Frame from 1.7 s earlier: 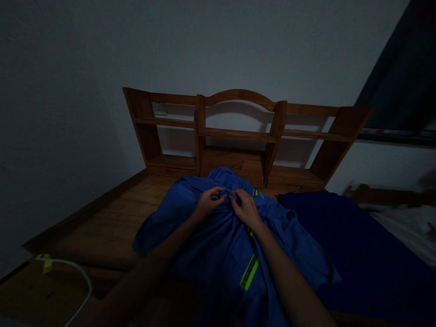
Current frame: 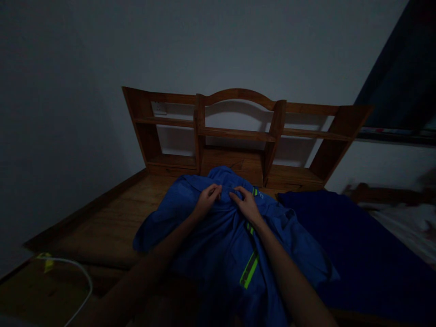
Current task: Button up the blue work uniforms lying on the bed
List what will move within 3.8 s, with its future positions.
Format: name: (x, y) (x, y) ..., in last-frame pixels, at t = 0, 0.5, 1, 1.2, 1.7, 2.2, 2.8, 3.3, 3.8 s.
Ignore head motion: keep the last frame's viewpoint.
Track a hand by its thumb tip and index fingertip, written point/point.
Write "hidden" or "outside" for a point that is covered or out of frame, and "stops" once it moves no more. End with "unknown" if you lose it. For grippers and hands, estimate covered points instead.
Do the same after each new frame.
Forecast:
right hand: (232, 193)/(231, 192) (230, 200)/(228, 193) (229, 202)/(225, 194) (229, 203)/(225, 194) (230, 205)/(222, 195) (229, 205)/(222, 192) (230, 204)/(223, 190) stops

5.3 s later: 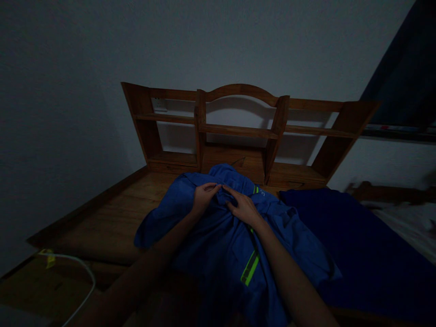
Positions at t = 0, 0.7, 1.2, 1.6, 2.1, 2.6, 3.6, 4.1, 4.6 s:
left hand: (220, 187)/(218, 185) (213, 184)/(210, 181) (215, 185)/(213, 180) (217, 184)/(215, 184) (220, 184)/(216, 187) (220, 186)/(218, 186) (215, 184)/(216, 189) (220, 187)/(222, 191) (219, 187)/(218, 189)
right hand: (229, 203)/(224, 186) (229, 203)/(225, 186) (229, 202)/(224, 195) stops

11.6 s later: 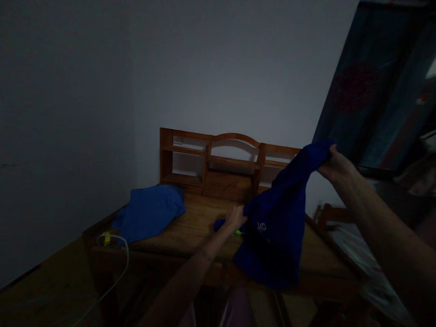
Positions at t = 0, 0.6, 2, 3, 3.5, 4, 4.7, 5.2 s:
dark blue work uniform with reflective stripes: (279, 223) (206, 203) (220, 220) (226, 230) (226, 235) (222, 227) (226, 232) (226, 235)
left hand: (245, 215)/(244, 211) (166, 203)/(175, 188) (165, 177)/(165, 177) (128, 247)/(128, 245) unknown

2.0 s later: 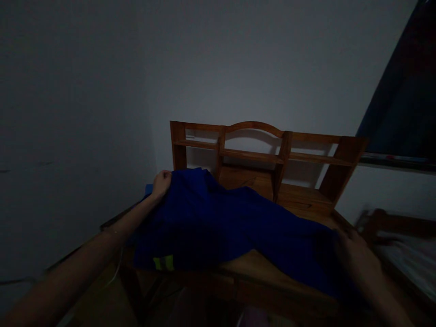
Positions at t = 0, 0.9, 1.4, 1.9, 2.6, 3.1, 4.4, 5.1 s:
dark blue work uniform with reflective stripes: (232, 225) (237, 240) (238, 244) (233, 236) (240, 239) (239, 242) (238, 245) (234, 242)
left hand: (172, 173)/(172, 173) (119, 257)/(124, 251) unknown
right hand: (326, 237)/(325, 230) (207, 214)/(213, 217) (214, 173)/(222, 169) (217, 206)/(216, 203) (212, 219)/(209, 218) (211, 221)/(210, 220) (212, 216)/(215, 220) (233, 220)/(234, 217)

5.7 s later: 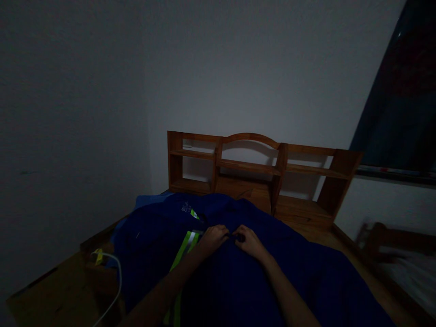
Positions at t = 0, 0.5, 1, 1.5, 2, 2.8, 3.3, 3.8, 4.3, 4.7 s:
left hand: (228, 239)/(230, 237) (228, 235)/(230, 235) (227, 236)/(230, 236) (228, 238)/(234, 230) (227, 232)/(230, 231) (242, 234)/(245, 225) (260, 235)/(262, 236) (259, 236)/(260, 236) (260, 239)/(263, 238) (260, 239)/(265, 235)
right hand: (239, 241)/(233, 236) (237, 234)/(235, 236) (236, 234)/(235, 237) (236, 233)/(237, 237) (235, 232)/(236, 236) (270, 240)/(265, 238) (269, 237)/(266, 236) (269, 235)/(265, 234) stops

